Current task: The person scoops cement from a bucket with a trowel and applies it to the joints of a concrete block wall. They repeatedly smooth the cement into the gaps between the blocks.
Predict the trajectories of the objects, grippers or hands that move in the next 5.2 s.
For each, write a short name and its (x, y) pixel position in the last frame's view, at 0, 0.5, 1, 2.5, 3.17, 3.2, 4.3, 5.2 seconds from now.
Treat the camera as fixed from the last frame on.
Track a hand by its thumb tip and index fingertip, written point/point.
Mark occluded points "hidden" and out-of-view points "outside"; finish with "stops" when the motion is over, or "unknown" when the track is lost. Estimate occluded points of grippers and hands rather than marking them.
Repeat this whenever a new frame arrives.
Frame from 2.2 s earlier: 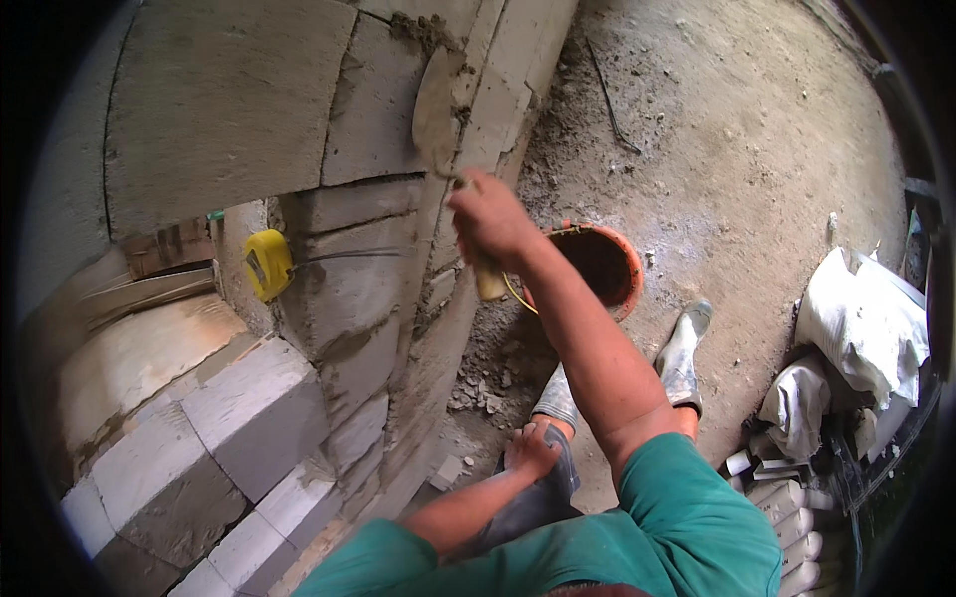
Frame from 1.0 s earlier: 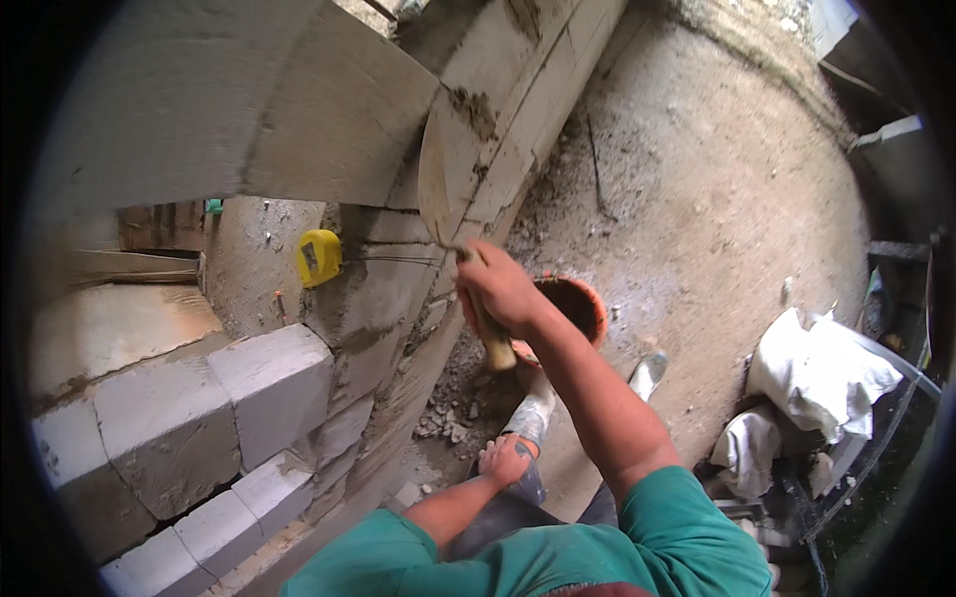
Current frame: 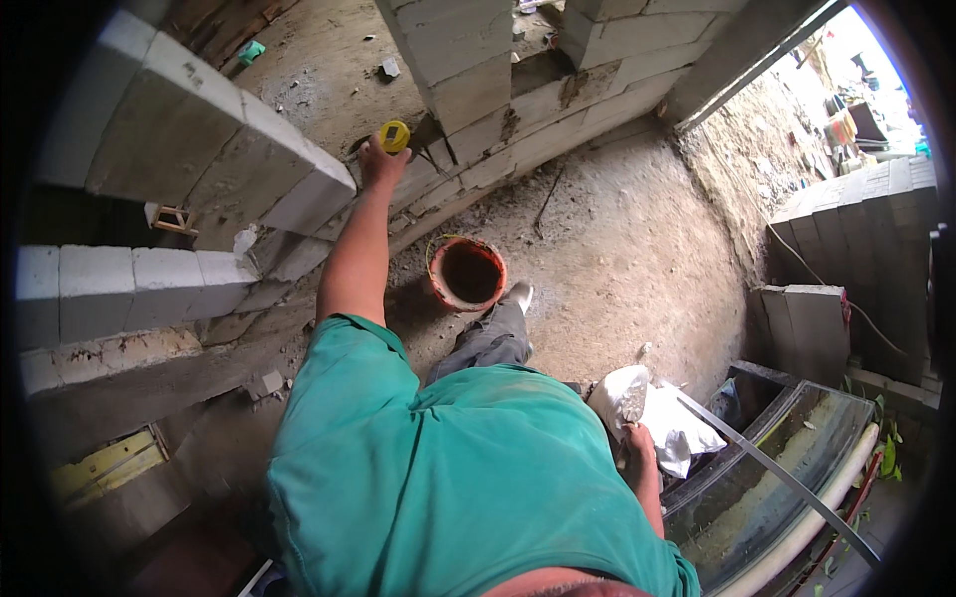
steel trowel with wooden handle: (633, 406) (636, 369) (633, 366) (649, 328) (504, 336) (502, 340) (506, 301) (501, 319)
orange bucket with yellow handle: (468, 275) (468, 275) (468, 275) (468, 275) (468, 275) (468, 275) (476, 294) (469, 280)
yellow tape measure: (393, 137) (389, 146) (545, 130) hidden hidden hidden hidden hidden
left hand: (407, 152)/(375, 134) (402, 156)/(384, 135) (534, 149)/(536, 119) (467, 327)/(454, 316) (426, 271)/(419, 260) (426, 277)/(417, 268) (460, 292)/(453, 291) (434, 285)/(432, 279)
right hand: (622, 426)/(623, 428) (632, 387)/(633, 388) (630, 386)/(631, 389) (656, 356)/(658, 352) (510, 373)/(516, 364) (511, 377)/(517, 369) (515, 326)/(517, 323) (507, 371)/(509, 360)

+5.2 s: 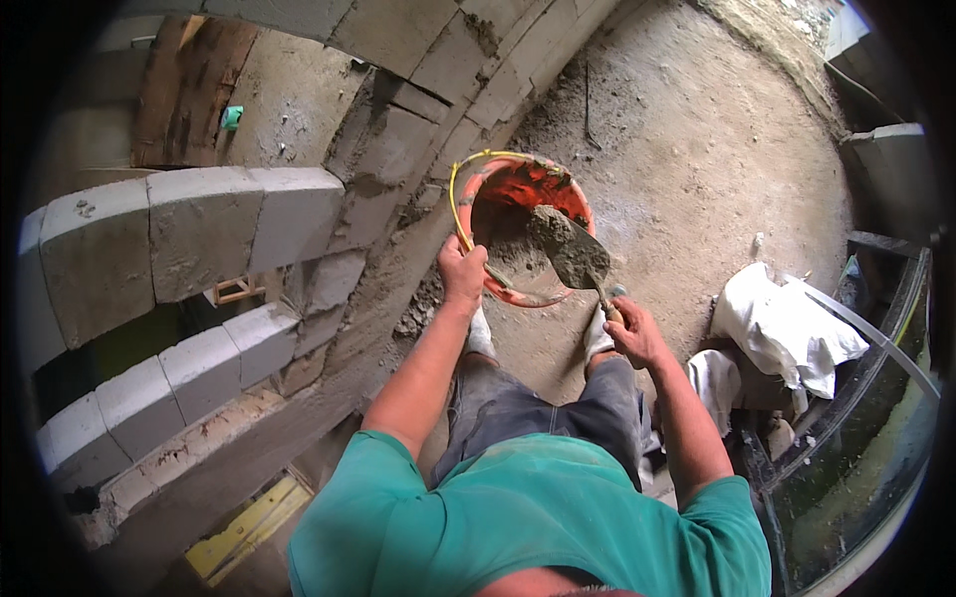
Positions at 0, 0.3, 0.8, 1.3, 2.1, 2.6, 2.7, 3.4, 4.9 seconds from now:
steel trowel with wooden handle: (580, 261) (537, 260) (482, 254) (549, 251) (426, 143) (485, 170) (536, 201) (449, 142) (482, 183)
orange bucket with yellow handle: (523, 228) (494, 230) (451, 257) (454, 296) (443, 286) (451, 300) (452, 301) (439, 291) (441, 298)
left hand: (480, 251)/(474, 245) (461, 251)/(455, 247) (426, 273)/(421, 268) (427, 307)/(425, 304) (422, 303)/(420, 300) (429, 313)/(425, 310) (429, 315)/(426, 312) (423, 307)/(420, 304) (419, 308)/(417, 301)
right hand: (606, 326)/(605, 310) (551, 320)/(557, 300) (477, 316)/(484, 300) (473, 235)/(487, 239) (401, 185)/(414, 170) (442, 209)/(458, 199) (464, 209)/(486, 206) (426, 173)/(438, 166) (458, 223)/(472, 216)

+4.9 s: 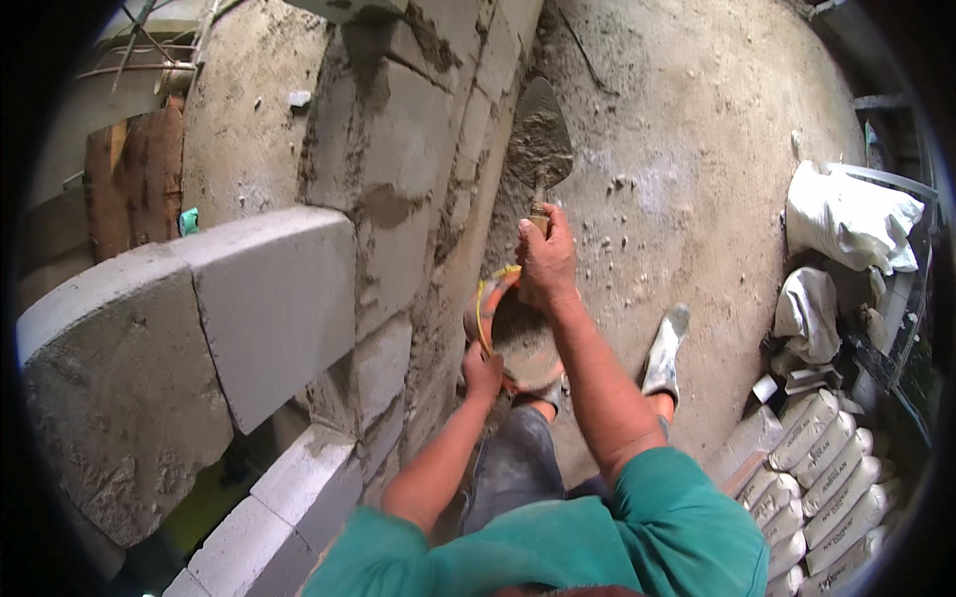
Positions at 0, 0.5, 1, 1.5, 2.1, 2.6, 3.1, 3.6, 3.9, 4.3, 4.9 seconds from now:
steel trowel with wooden handle: (539, 157) (591, 296) (586, 327) (577, 292) (582, 164) (510, 133) (626, 315) (588, 363) (570, 389) (556, 372) (567, 361)
orange bucket with yellow handle: (517, 331) (537, 299) (564, 305) (530, 280) (534, 348) (518, 358) (540, 348) (547, 353) (549, 357) (551, 357) (546, 349)
left hand: (497, 353)/(490, 346) (505, 326)/(502, 323) (531, 309)/(532, 303) (498, 329)/(493, 329) (517, 393)/(511, 391) (517, 399)/(509, 390) (520, 391)/(512, 389) (525, 391)/(518, 386) (528, 393)/(522, 387) (527, 397)/(522, 391) (520, 389)/(513, 389)
right hand: (529, 222)/(540, 207) (631, 334)/(631, 324) (621, 350)/(623, 348) (612, 355)/(608, 335) (528, 198)/(543, 196) (491, 179)/(498, 176) (653, 356)/(653, 341) (609, 381)/(616, 380) (604, 404)/(609, 405) (579, 385)/(582, 383) (610, 394)/(608, 389)

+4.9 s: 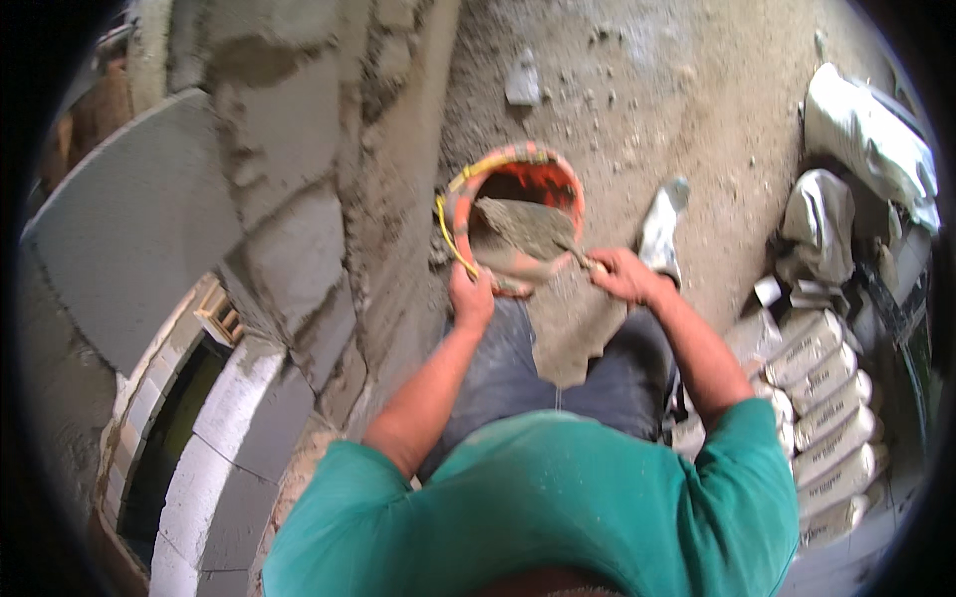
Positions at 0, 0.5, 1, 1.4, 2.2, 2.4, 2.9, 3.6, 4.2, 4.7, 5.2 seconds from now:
steel trowel with wooden handle: (541, 233) (658, 38) outside outside outside outside outside outside outside (708, 240) (684, 247)
orange bucket with yellow handle: (515, 218) (505, 225) (485, 219) (477, 224) (498, 222) (485, 224) (492, 223) (481, 224) (521, 219) (533, 247) (611, 428)
left hand: (484, 267)/(477, 266) (484, 271)/(474, 264) (477, 273)/(469, 269) (480, 271)/(473, 267) (484, 272)/(478, 266) (485, 271)/(478, 263) (486, 271)/(478, 265) (488, 271)/(482, 267) (497, 260)/(490, 253) (500, 268)/(487, 268) (541, 431)/(530, 417)
right hand: (594, 277)/(592, 270) (568, 88)/(588, 83) (408, 16)/(428, 7) outside (427, 25)/(443, 12) outside (438, 3)/(451, 2) outside (453, 18)/(454, 23) (745, 321)/(749, 298) (743, 306)/(740, 252)

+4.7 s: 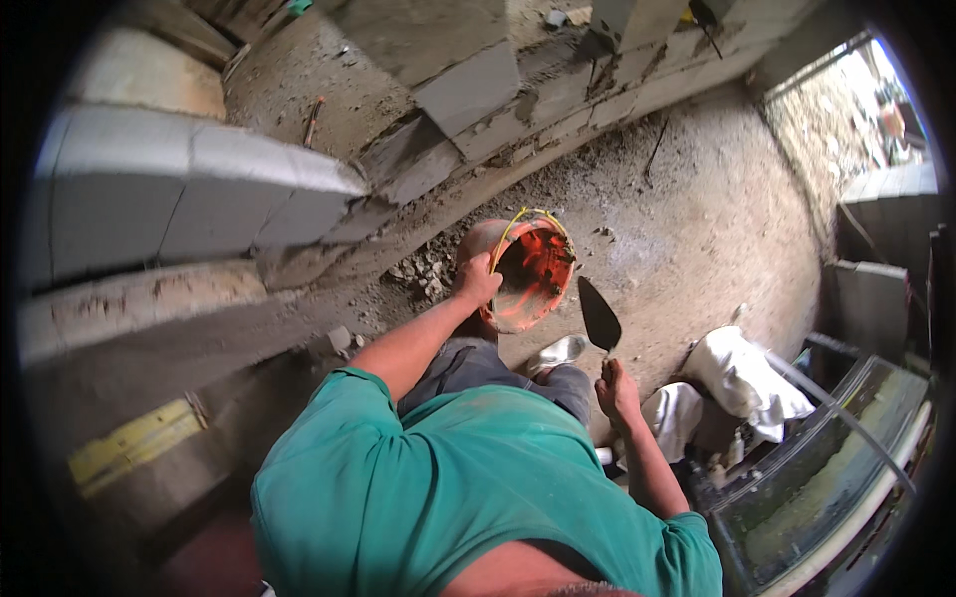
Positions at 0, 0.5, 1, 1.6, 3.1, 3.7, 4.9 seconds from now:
steel trowel with wooden handle: (600, 324) (603, 282) (562, 306) (512, 357) (337, 385) (355, 377) (367, 274)
orange bucket with yellow handle: (518, 275) (552, 319) (510, 332) (465, 358) (287, 395) (293, 392) (359, 393)
left hand: (495, 271)/(488, 268) (527, 298)/(525, 291) (475, 318)/(471, 320) (435, 360)/(435, 349) (274, 396)/(270, 400) (279, 392)/(275, 395) (342, 422)/(343, 428)
right hand: (601, 378)/(608, 368) (615, 321)/(621, 304) (590, 329)/(592, 320) (546, 373)/(547, 364) (357, 393)/(364, 388) (371, 386)/(378, 375) (392, 258)/(399, 265)

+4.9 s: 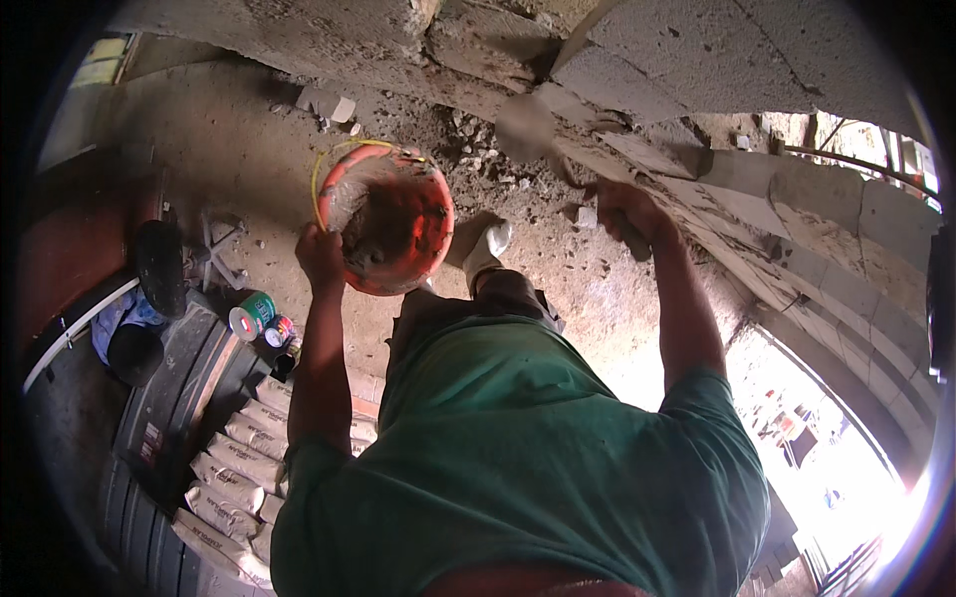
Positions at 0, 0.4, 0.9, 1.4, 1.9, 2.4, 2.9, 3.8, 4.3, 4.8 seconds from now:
steel trowel with wooden handle: (556, 161) (499, 196) (427, 225) (433, 255) (571, 164) (533, 177) (452, 196) (402, 249) (379, 244) (408, 279)
orange bucket with yellow handle: (384, 218) (408, 208) (395, 216) (389, 200) (379, 210) (406, 217) (401, 208) (348, 220) (319, 233) (323, 257)
left hand: (333, 230)/(326, 237) (367, 212)/(360, 214) (361, 206)/(350, 208) (334, 207)/(327, 211) (330, 225)/(324, 231) (355, 226)/(347, 232) (350, 203)/(349, 200) (288, 218)/(284, 216) (276, 247)/(272, 251) (295, 283)/(294, 291)
right hand: (604, 193)/(591, 196) (544, 247)/(543, 231) (470, 247)/(472, 244) (491, 276)/(478, 265) (604, 186)/(587, 190) (565, 227)/(566, 211) (471, 243)/(473, 234) (432, 293)/(434, 279) (429, 288)/(425, 265) (469, 284)/(460, 276)

